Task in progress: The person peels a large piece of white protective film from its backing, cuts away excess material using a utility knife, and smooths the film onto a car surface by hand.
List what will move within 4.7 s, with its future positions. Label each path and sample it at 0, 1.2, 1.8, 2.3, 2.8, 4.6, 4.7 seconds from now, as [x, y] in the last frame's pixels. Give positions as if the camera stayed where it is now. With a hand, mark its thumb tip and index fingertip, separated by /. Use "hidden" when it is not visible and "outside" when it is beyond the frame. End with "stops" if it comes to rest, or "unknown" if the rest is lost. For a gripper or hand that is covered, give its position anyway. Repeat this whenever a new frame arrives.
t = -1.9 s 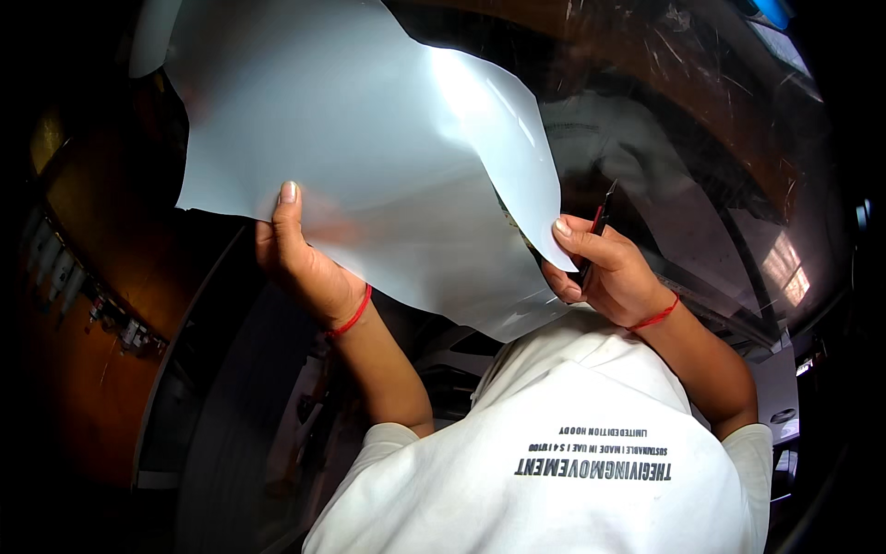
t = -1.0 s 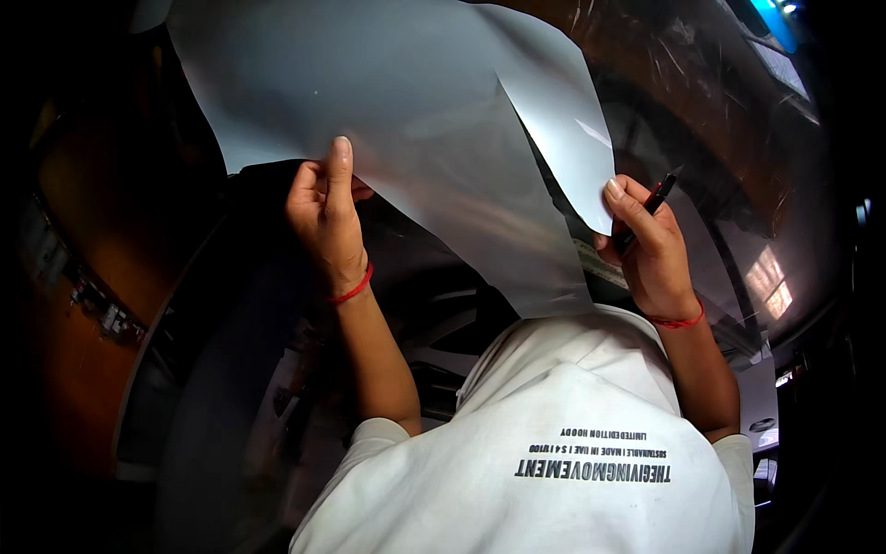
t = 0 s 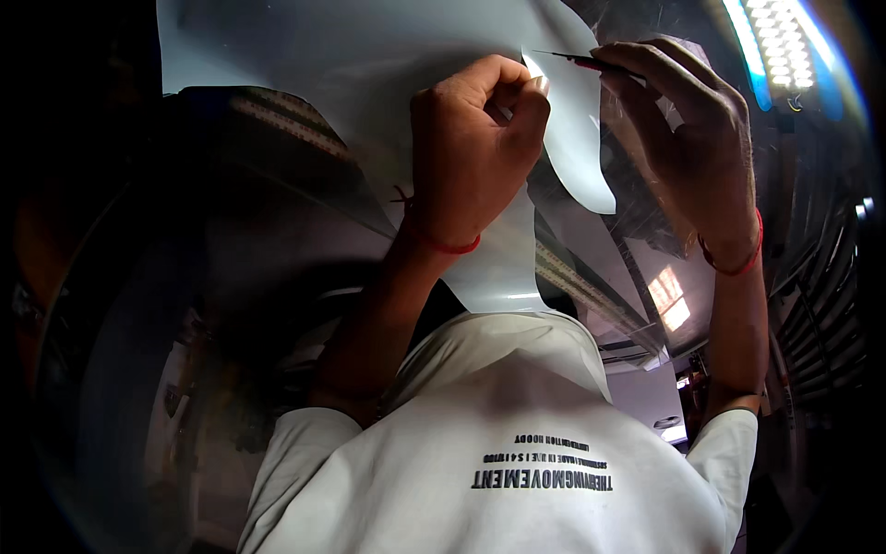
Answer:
large white film sheet: [367, 62] [363, 75] [365, 78] [371, 85] [376, 86] [490, 182] [490, 182]
small white film offcut: [574, 132] [581, 104] [584, 103] [583, 106] [586, 105] [592, 112] [592, 112]
red and black utility knife: [592, 64] [530, 39] [525, 45] hidden hidden [576, 47] [583, 46]
left hand: [544, 84]/[534, 96] [566, 91]/[548, 91] [571, 88]/[552, 90] [551, 80]/[539, 101] [558, 79]/[540, 106] [492, 70]/[504, 20] [494, 71]/[508, 20]
right hand: [622, 81]/[611, 54] [582, 18]/[572, 12] [577, 11]/[570, 6] [570, 6]/[567, 0] [578, 5]/outside [601, 32]/[601, 22] [606, 34]/[607, 24]

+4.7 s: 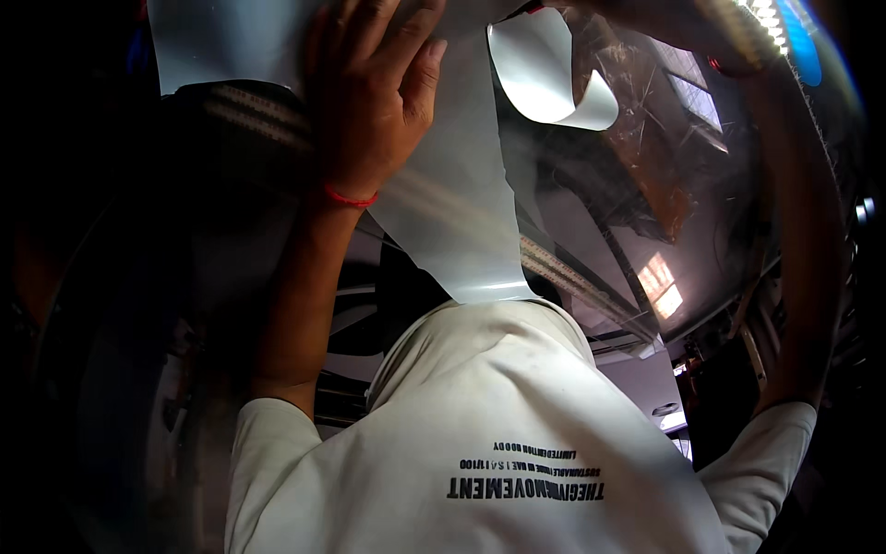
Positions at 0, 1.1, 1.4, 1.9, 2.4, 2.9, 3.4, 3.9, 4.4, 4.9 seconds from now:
small white film offcut: [543, 72] [531, 82] [597, 66] [723, 226] hidden hidden hidden hidden hidden hidden
red and black utility knife: [526, 8] [563, 142] [677, 88] [713, 229] hidden [702, 198] hidden hidden hidden hidden
blue LED work lamp: [782, 30] [782, 30] [782, 30] [782, 30] [782, 30] [782, 30] [731, 6] outside [715, 58] [651, 73]
left hand: [432, 44]/outside [456, 37]/outside [439, 39]/outside [442, 34]/outside [422, 122]/[398, 63] [444, 153]/[406, 73] [429, 175]/[403, 112] [512, 183]/[510, 121] [508, 180]/[500, 129] [477, 159]/[463, 112]
right hand: outside [538, 148]/[563, 131] [624, 74]/[626, 85] [706, 226]/[717, 210] unknown

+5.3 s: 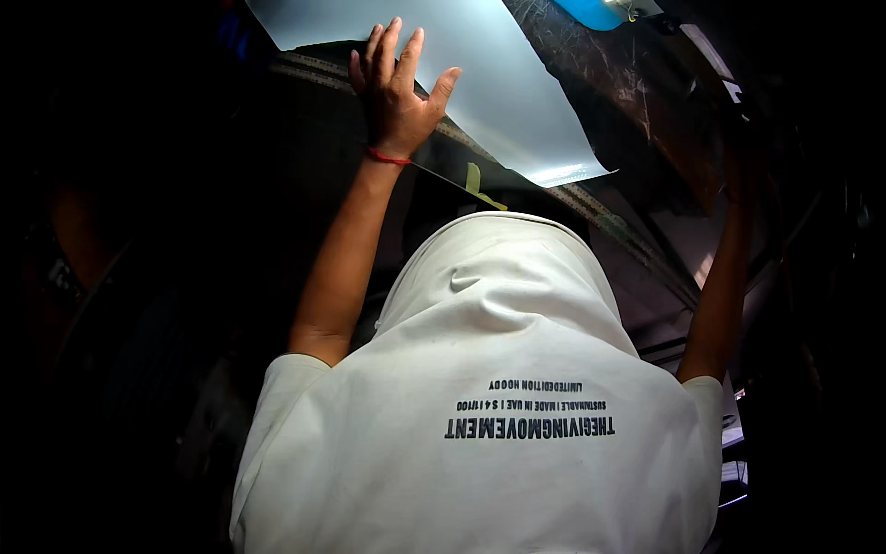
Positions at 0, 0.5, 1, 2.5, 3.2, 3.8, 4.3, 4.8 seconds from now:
blue LED work lamp: [602, 11] outside hidden outside hidden hidden outside hidden
left hand: [458, 71]/[423, 34] [437, 58]/[399, 20] outside unknown
right hand: [726, 110]/[735, 99] [756, 121]/[774, 111] [799, 141]/[811, 128] [768, 125]/[766, 109] [708, 102]/[711, 89] [726, 84]/[731, 69] [710, 71]/[720, 73] [700, 67]/[715, 67]

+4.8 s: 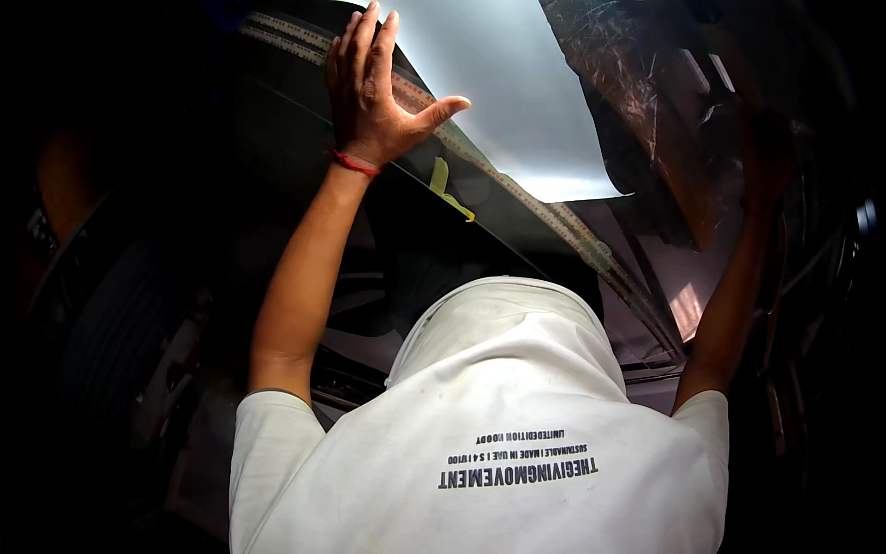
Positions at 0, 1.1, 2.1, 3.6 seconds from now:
large white film sheet: [498, 76] [527, 47] [524, 25] [475, 9]
blue LED work lamp: hidden [672, 12] hidden [674, 76]
left hand: [473, 105]/[409, 12] [523, 59]/outside [536, 47]/outside [563, 123]/[544, 32]
right hand: [742, 107]/[758, 112] [753, 128]/[764, 138] [765, 129]/[770, 125] [718, 219]/[736, 218]

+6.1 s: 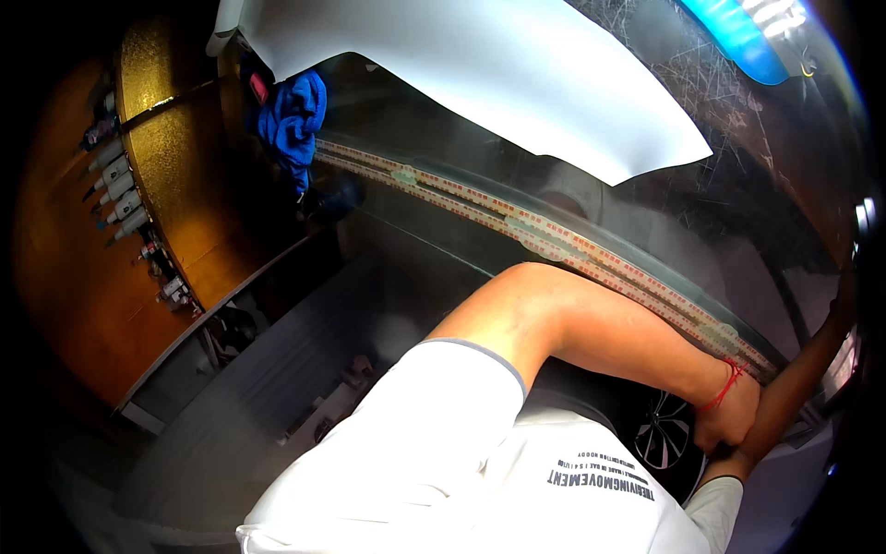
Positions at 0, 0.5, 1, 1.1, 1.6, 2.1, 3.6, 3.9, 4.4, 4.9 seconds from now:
left hand: [703, 449]/[712, 433] [708, 467]/[715, 450] [707, 463]/[716, 447] [707, 462]/[717, 445] [709, 472]/[721, 456] [710, 484]/[725, 458] [716, 470]/[727, 447] [716, 471]/[725, 455] [711, 466]/[720, 443] [710, 466]/[718, 448]

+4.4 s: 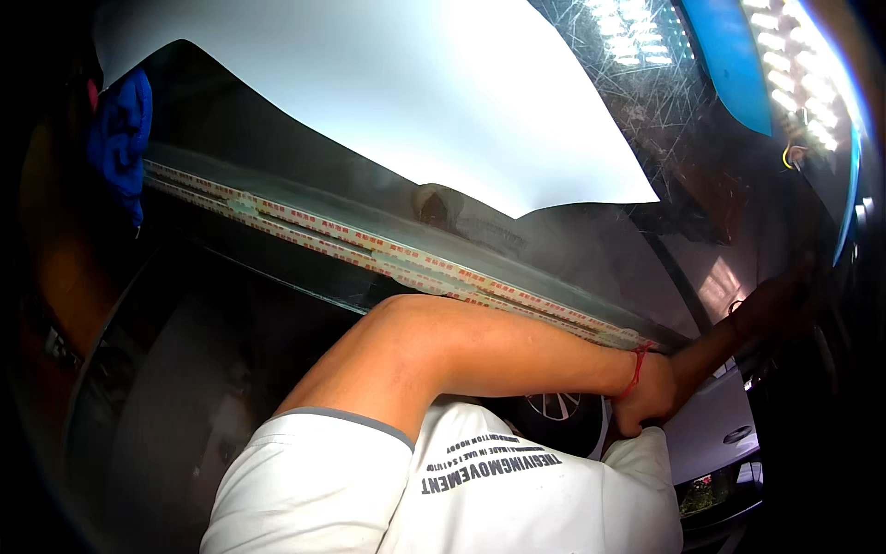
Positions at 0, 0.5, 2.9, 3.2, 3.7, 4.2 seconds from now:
blue LED work lamp: [782, 69] [782, 84] [700, 42] [708, 4] outside [725, 38]
right hand: [807, 248]/[813, 259] [808, 256]/[812, 257] [755, 188]/[762, 185] [755, 191]/[767, 186] [762, 190]/[768, 190] [760, 206]/[755, 214]

